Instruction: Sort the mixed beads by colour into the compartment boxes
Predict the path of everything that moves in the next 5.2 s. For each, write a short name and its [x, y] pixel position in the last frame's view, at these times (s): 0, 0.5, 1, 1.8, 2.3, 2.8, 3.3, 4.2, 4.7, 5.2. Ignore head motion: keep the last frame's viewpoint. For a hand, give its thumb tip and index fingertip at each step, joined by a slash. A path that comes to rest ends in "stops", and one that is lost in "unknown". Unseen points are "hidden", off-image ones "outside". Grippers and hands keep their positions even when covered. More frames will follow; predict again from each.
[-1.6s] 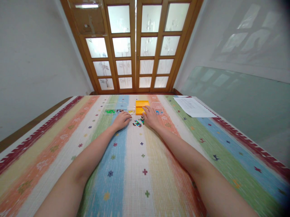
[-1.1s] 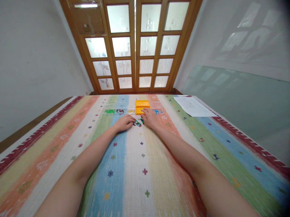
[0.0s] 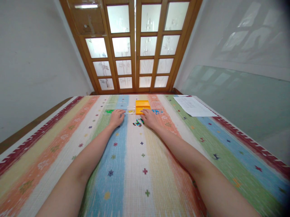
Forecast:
left hand: [124, 114]/[127, 113] [122, 115]/[124, 111] [123, 115]/[126, 113] [132, 124]/[133, 124] [130, 121]/[130, 122] stops
right hand: [142, 115]/[140, 112] [138, 120]/[135, 118] [135, 126]/[132, 127] [137, 121]/[135, 121] [135, 126]/[133, 127] [134, 124]/[132, 125] [148, 111]/[145, 109] [136, 124]/[135, 127] [136, 121]/[135, 124] [146, 112]/[143, 110]

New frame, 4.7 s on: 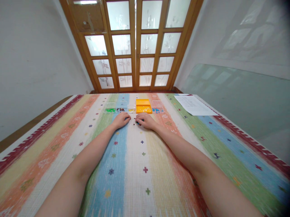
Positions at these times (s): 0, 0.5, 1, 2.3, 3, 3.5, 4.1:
small blue bead: hidden hidden hidden hidden [140, 120] [143, 114] [158, 108]
left hand: [130, 119]/[131, 120] [129, 119]/[131, 120] [130, 119]/[132, 121] [121, 111]/[121, 106] [126, 115]/[129, 110] [130, 118]/[133, 115] [134, 121]/[137, 122]
right hand: [137, 120]/[135, 123] [146, 110]/[144, 108] [140, 116]/[139, 117] [140, 116]/[139, 118] [138, 122]/[140, 122] [143, 114]/[144, 115] [159, 105]/[159, 108]

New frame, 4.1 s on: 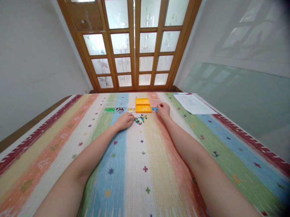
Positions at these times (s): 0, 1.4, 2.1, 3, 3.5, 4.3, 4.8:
small green bead: hidden hidden [135, 122] [107, 109] hidden hidden hidden
small blue bead: hidden hidden hidden hidden [143, 114] [156, 108] hidden
left hand: [134, 121]/[137, 121] [134, 122]/[137, 123] [134, 124]/[135, 125] [107, 108]/[107, 107] [111, 109]/[112, 106] [132, 120]/[135, 118] [132, 121]/[133, 121]
right hand: [158, 104]/[158, 107] [148, 110]/[147, 111] [147, 111]/[146, 112] [146, 112]/[145, 113] [143, 114]/[144, 115] [157, 106]/[156, 107] [152, 109]/[150, 109]

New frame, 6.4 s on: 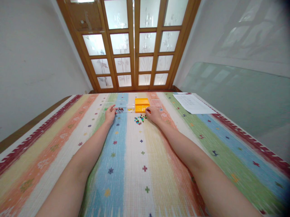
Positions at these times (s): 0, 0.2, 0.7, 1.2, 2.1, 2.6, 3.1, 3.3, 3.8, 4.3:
small dark red bead: hidden hidden hidden [131, 119] [124, 112] [119, 109] [117, 108] hidden hidden hidden
left hand: [116, 109]/[116, 105] [119, 110]/[121, 108] [133, 120]/[137, 119] [130, 120]/[133, 121] [124, 113]/[124, 112] [119, 111]/[119, 109] [117, 110]/[117, 107] [117, 110]/[117, 106] [130, 118]/[133, 116] [133, 120]/[137, 117]

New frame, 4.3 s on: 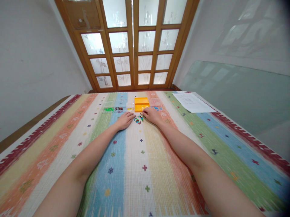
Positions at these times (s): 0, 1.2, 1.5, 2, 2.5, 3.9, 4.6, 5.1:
small blue bead: hidden [139, 117] [144, 110] [155, 107] hidden hidden hidden hidden
right hand: [143, 113]/[143, 114] [139, 118]/[139, 119] [145, 110]/[145, 111] [156, 106]/[156, 107] [143, 116]/[142, 116] [141, 116]/[141, 117] [145, 111]/[143, 111] [149, 109]/[146, 106]

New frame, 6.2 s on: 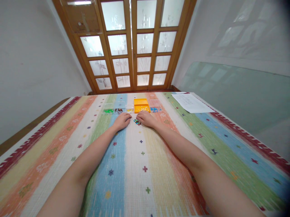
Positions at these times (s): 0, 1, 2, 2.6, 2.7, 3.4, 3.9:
left hand: [130, 119]/[133, 118] [133, 121]/[135, 120] [133, 122]/[137, 119] [134, 122]/[138, 121] [134, 123]/[138, 122] [136, 124]/[140, 122] [135, 123]/[139, 124]

